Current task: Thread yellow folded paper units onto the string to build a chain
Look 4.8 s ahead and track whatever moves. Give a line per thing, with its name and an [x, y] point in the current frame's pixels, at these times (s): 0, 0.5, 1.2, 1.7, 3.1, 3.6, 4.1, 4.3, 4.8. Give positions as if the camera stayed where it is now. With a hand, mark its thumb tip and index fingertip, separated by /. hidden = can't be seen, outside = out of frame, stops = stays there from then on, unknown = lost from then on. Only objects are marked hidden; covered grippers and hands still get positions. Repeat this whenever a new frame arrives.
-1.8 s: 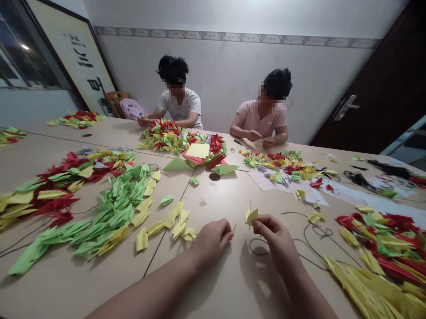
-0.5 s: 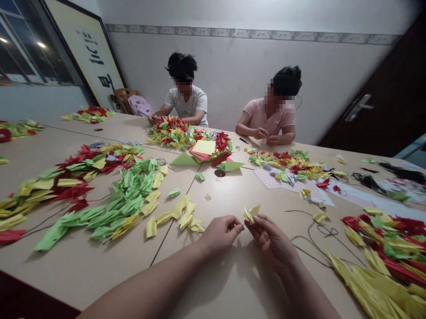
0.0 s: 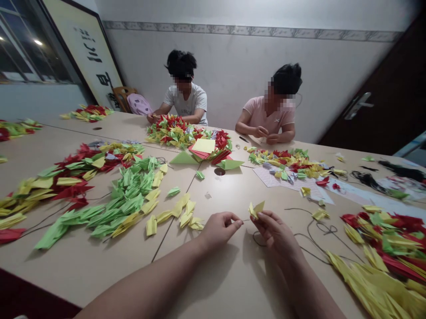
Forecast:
yellow folded paper unit: [256, 209] [253, 211] [250, 215] [253, 212] [253, 211] [252, 211] [250, 212] [250, 213] [245, 214]
right hand: [258, 213]/[261, 215] [256, 215]/[259, 215] [253, 218]/[256, 216] [256, 216]/[261, 215] [255, 215]/[259, 216] [253, 216]/[257, 217] [252, 216]/[255, 218] [253, 217]/[254, 218] [246, 219]/[249, 221]

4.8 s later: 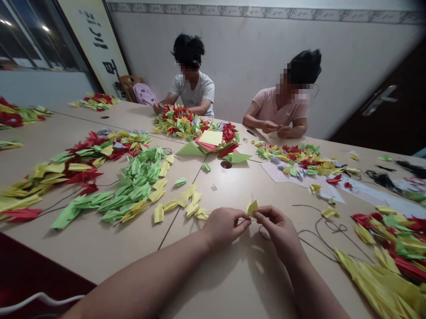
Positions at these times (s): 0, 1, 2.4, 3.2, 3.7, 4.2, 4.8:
yellow folded paper unit: [252, 207] [252, 207] [264, 202] [259, 203] [263, 204] [263, 204] [263, 208]
dark string with chain of yellow paper units: [192, 205] [192, 204] [196, 198] [197, 200] [199, 200] [202, 204] [205, 209]
left hand: [250, 223]/[250, 221] [248, 218]/[243, 221] [249, 213]/[246, 210] [248, 215]/[249, 219] [250, 212]/[247, 224] [255, 216]/[256, 220] [259, 216]/[257, 226]
right hand: [253, 212]/[255, 214] [252, 212]/[254, 216] [265, 206]/[267, 208] [259, 209]/[261, 209] [264, 209]/[267, 209] [264, 210]/[267, 210] [265, 212]/[266, 212]

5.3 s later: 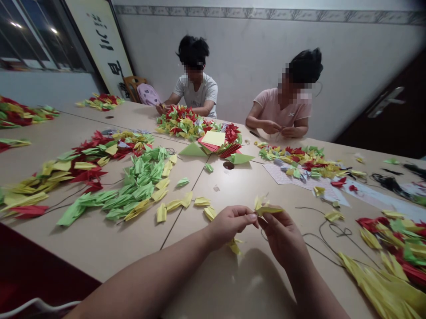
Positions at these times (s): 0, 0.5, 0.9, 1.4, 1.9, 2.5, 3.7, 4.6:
yellow folded paper unit: [266, 209] [264, 208] [259, 208] [257, 208] [255, 205] [261, 215] [253, 216] [253, 219]
dark string with chain of yellow paper units: [208, 210] [207, 210] [204, 203] stops
left hand: [258, 216]/[257, 227] [257, 218]/[255, 228] [250, 217]/[246, 223] [249, 217]/[245, 223] [249, 213]/[248, 217] [251, 221]/[247, 223] [253, 223]/[247, 213] [252, 227]/[248, 218]
right hand: [266, 214]/[266, 210] [262, 215]/[263, 211] [259, 214]/[261, 214] [257, 214]/[259, 214] [274, 206]/[273, 204] [268, 207]/[264, 207] [268, 208]/[269, 212] [306, 203]/[309, 207]

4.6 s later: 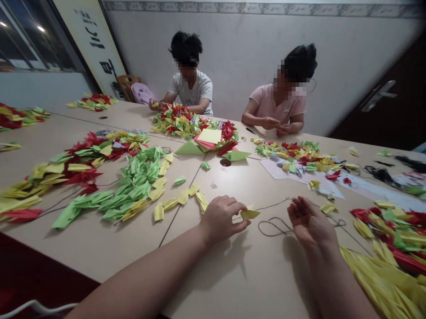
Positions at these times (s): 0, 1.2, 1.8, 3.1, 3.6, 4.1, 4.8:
yellow folded paper unit: [250, 214] [251, 215] [247, 216] [264, 208] [268, 217] [265, 230] [264, 231]
dark string with chain of yellow paper units: [200, 198] [204, 199] [201, 197] [215, 202] [212, 207] [214, 208] [213, 213]
left hand: [249, 222]/[245, 213] [251, 223]/[252, 213] [242, 223]/[246, 192] [179, 196]/[182, 193] [176, 194]/[180, 192] [178, 194]/[182, 193] [180, 194]/[184, 194]
right hand: [301, 197]/[304, 200] [267, 217]/[268, 224] [267, 218]/[267, 222] [293, 201]/[296, 207] [315, 217]/[317, 218] unknown

